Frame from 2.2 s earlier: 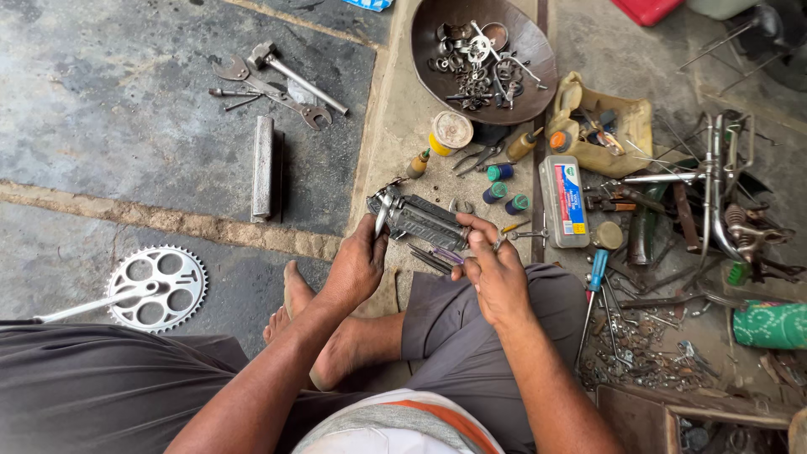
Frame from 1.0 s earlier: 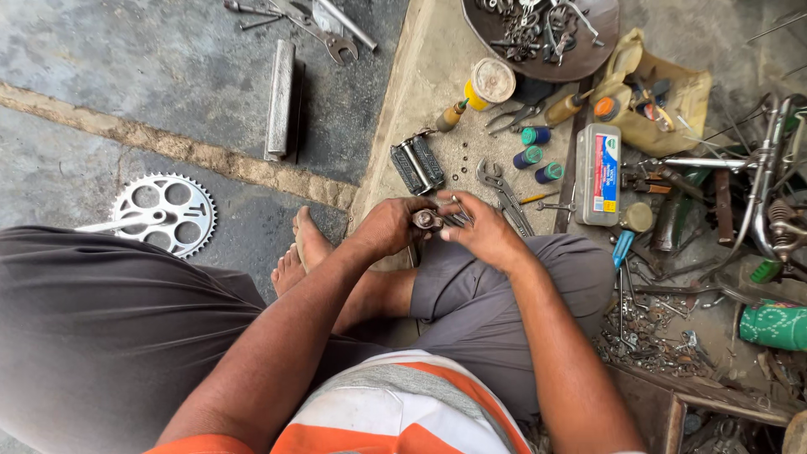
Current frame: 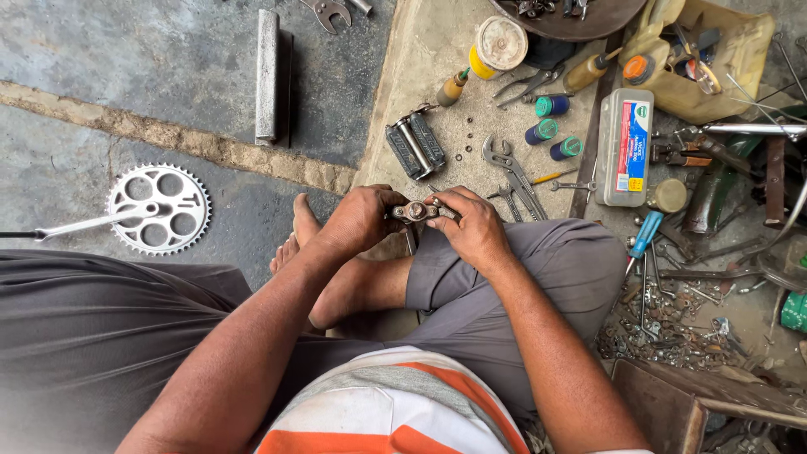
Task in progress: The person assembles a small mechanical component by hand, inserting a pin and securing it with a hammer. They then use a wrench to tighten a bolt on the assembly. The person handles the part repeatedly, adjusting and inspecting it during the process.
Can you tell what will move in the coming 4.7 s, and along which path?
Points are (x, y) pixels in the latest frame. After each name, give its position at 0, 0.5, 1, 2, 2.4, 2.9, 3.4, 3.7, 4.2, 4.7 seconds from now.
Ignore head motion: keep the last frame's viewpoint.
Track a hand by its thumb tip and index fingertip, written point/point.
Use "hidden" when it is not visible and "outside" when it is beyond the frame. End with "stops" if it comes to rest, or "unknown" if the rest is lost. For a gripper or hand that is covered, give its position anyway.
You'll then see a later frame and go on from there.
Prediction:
small steel spanner: (441, 202) (462, 202) (446, 239) (444, 230) (443, 226) (441, 205) hidden hidden hidden hidden
left hand: (404, 229)/(407, 206) (402, 234)/(399, 167) (427, 225)/(430, 202) (420, 223)/(414, 211) (426, 225)/(429, 203) (427, 221)/(425, 185) (432, 223)/(427, 186) (434, 220)/(429, 202) (435, 224)/(428, 200) (427, 222)/(429, 186)
right hand: (431, 224)/(432, 197) (448, 208)/(442, 199) (447, 241)/(437, 235) (392, 174)/(395, 164) (442, 264)/(441, 258) (461, 203)/(459, 195) (426, 193)/(434, 182) (421, 195)/(418, 182) (429, 193)/(426, 180) (432, 191)/(430, 180)

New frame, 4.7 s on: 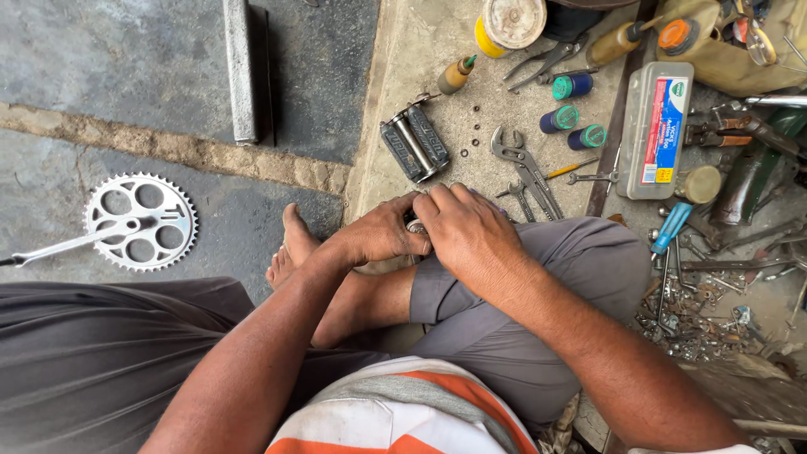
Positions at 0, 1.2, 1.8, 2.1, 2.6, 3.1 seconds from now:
black bicycle pedal: (415, 226) (423, 227) (437, 236) stops
left hand: (429, 251)/(432, 202) (434, 241)/(417, 210) (436, 244)/(431, 223) stops
right hand: (434, 225)/(432, 213) (476, 181)/(475, 164) (446, 238)/(441, 219) (446, 240)/(444, 221) (447, 236)/(442, 217) (449, 238)/(445, 222)

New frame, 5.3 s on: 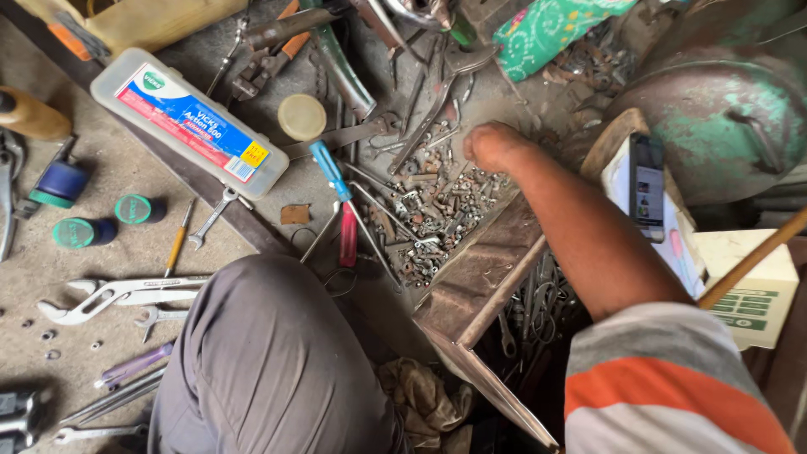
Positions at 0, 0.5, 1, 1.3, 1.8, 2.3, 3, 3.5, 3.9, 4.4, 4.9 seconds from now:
right hand: (480, 162)/(470, 163) (458, 162)/(457, 157) (449, 159)/(447, 161) (464, 180)/(454, 179) (448, 171)/(452, 166) (307, 238)/(297, 207) outside outside outside outside outside

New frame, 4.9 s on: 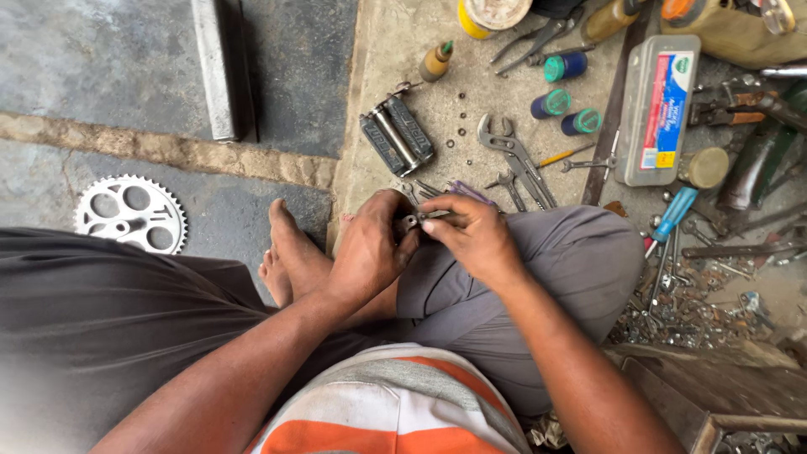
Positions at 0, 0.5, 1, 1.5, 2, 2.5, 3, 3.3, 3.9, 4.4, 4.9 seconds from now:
black bicycle pedal: (411, 223) (405, 226) (394, 222) (394, 221) (398, 217) (402, 218) (396, 217) (395, 225) (401, 301) (418, 289) (416, 268)
left hand: (415, 233)/(403, 208) (408, 234)/(395, 216) (409, 231)/(387, 199) (410, 239)/(389, 182) (418, 241)/(395, 189) (416, 238)/(415, 200) (415, 236)/(415, 200) (412, 247)/(410, 204) (440, 356)/(390, 258) (426, 346)/(387, 247) (412, 307)/(382, 223)
right hand: (428, 225)/(421, 206) (417, 224)/(411, 207) (415, 224)/(405, 208) (412, 221)/(394, 203) (413, 211)/(399, 181) (415, 206)/(398, 204) (411, 207)/(395, 207) (405, 217)/(387, 215) (439, 300)/(414, 276) (452, 280)/(434, 258) (458, 258)/(440, 241)

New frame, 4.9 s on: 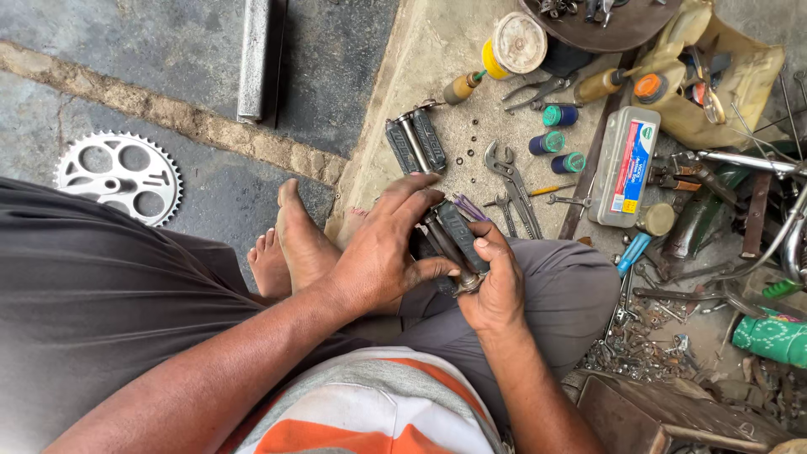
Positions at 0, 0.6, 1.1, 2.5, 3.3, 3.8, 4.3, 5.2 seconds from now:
black bicycle pedal: (450, 246) (430, 240) (395, 217) (376, 195) (392, 206) (384, 209) (386, 203) (414, 233)
red-handled screwdriver: hidden hidden hidden (596, 284) (510, 235) (526, 182) (481, 172) (580, 232)
left hand: (451, 275)/(437, 194) (423, 253)/(400, 170) (417, 277)/(413, 176) (367, 231)/(392, 158) (381, 246)/(390, 191) (371, 247)/(385, 194) (374, 243)/(387, 196) (421, 189)/(435, 175)
right hand: (484, 245)/(466, 230) (465, 249)/(459, 231) (441, 234)/(435, 212) (599, 292)/(601, 300) (513, 255)/(505, 230) (529, 206)/(519, 173) (498, 187)/(478, 171) (589, 266)/(604, 251)

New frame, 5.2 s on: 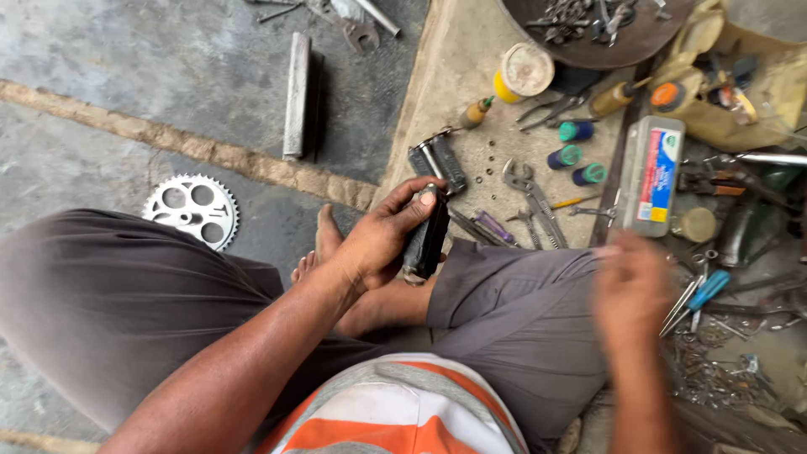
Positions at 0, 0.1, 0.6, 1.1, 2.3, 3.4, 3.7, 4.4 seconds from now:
black bicycle pedal: (425, 236) (430, 236) (441, 233) (452, 221) (430, 203) (411, 250) (421, 240) (430, 224)
left hand: (427, 196)/(441, 186) (432, 197)/(442, 187) (417, 217)/(402, 195) (414, 199)/(413, 180) (452, 257)/(401, 145) (431, 250)/(416, 213) (435, 235)/(424, 206) (442, 226)/(440, 203)
right hand: (604, 267)/(617, 251) (500, 291)/(521, 254) (477, 255)/(481, 233) (497, 238)/(490, 221) (465, 226)/(470, 198) (417, 262)/(428, 253) (428, 261)/(437, 248) (490, 156)/(492, 149)

